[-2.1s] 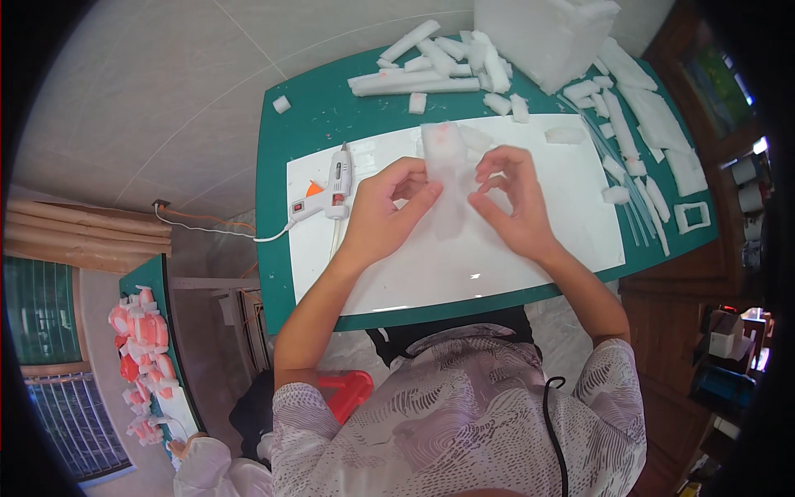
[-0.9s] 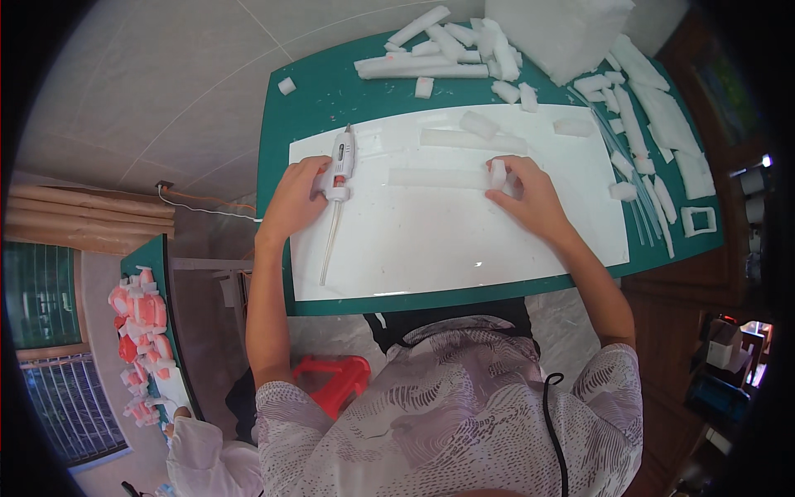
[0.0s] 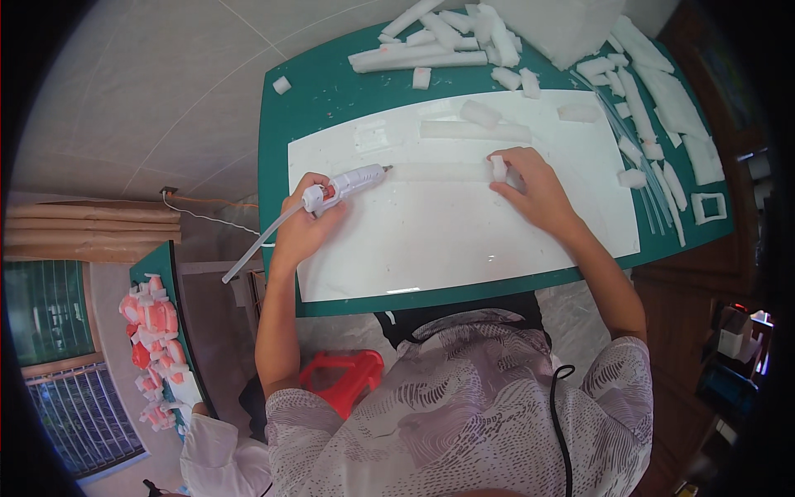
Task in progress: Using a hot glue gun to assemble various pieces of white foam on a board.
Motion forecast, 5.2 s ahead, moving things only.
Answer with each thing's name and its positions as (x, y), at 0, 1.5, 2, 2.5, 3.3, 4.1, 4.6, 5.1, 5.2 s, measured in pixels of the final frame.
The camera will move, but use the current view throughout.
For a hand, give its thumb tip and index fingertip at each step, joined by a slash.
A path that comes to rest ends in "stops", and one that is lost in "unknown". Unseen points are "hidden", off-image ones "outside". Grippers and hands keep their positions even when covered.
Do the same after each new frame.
white hot glue gun: (344, 185) (343, 197) (316, 187) (339, 217) stops
small white foam block: (421, 78) (421, 78) (421, 78) (421, 78) (396, 96) (371, 167) (378, 170) (378, 161) (374, 166)
left hand: (344, 207)/(331, 191) (342, 216)/(327, 201) (315, 202)/(301, 181) (316, 194)/(312, 164) (381, 92)/(398, 85) (374, 177)/(375, 159) (377, 180)/(379, 158) (378, 175)/(378, 156) (379, 172)/(377, 159)

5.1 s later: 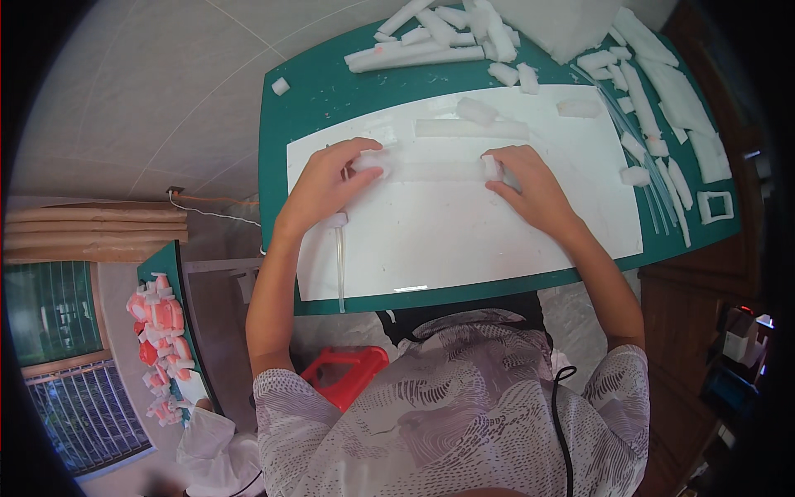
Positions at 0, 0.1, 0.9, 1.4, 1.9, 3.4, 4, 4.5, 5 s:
left hand: (374, 175)/(374, 156) (374, 172)/(373, 159) (376, 182)/(378, 164) (378, 181)/(385, 162) (382, 180)/(387, 164) (384, 180)/(386, 158) (388, 184)/(388, 152) (390, 189)/(392, 147) (289, 187)/(292, 183)

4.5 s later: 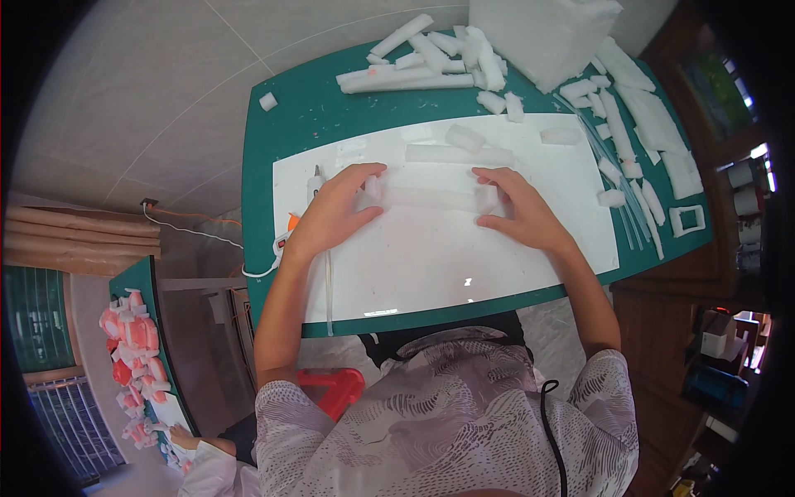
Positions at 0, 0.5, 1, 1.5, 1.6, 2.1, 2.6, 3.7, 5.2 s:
long white foam strip: (458, 155) (458, 155) (458, 155) (458, 155) (458, 155) (458, 155) (458, 155) (476, 143) hidden
left hand: (379, 212)/(382, 170) (279, 206)/(282, 202) (245, 249)/(253, 247) (240, 263)/(238, 246) (239, 264)/(229, 242) (233, 273)/(231, 259) (240, 275)/(233, 257) (296, 239)/(303, 202) (316, 221)/(309, 211)
right hand: (484, 223)/(477, 174) (526, 194)/(521, 171) (643, 141)/(634, 143) (655, 159)/(646, 165) (645, 154)/(635, 160) (620, 153)/(611, 162) (596, 152)/(587, 161) (497, 160)/(489, 138) unknown

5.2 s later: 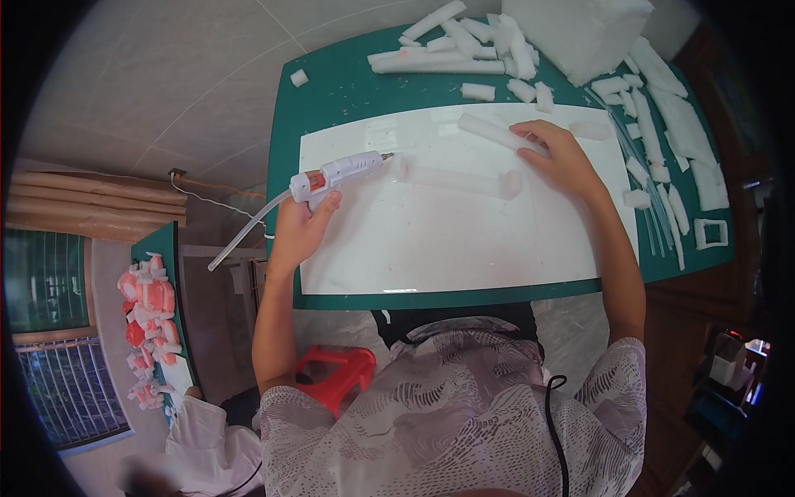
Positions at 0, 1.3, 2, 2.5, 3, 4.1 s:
white hot glue gun: (333, 175) (332, 185) (288, 171) (435, 178) (439, 171) (431, 177)
left hand: (338, 194)/(333, 184) (336, 205)/(330, 189) (302, 195)/(309, 175) (436, 202)/(431, 189) (445, 196)/(434, 181) (434, 203)/(428, 189)

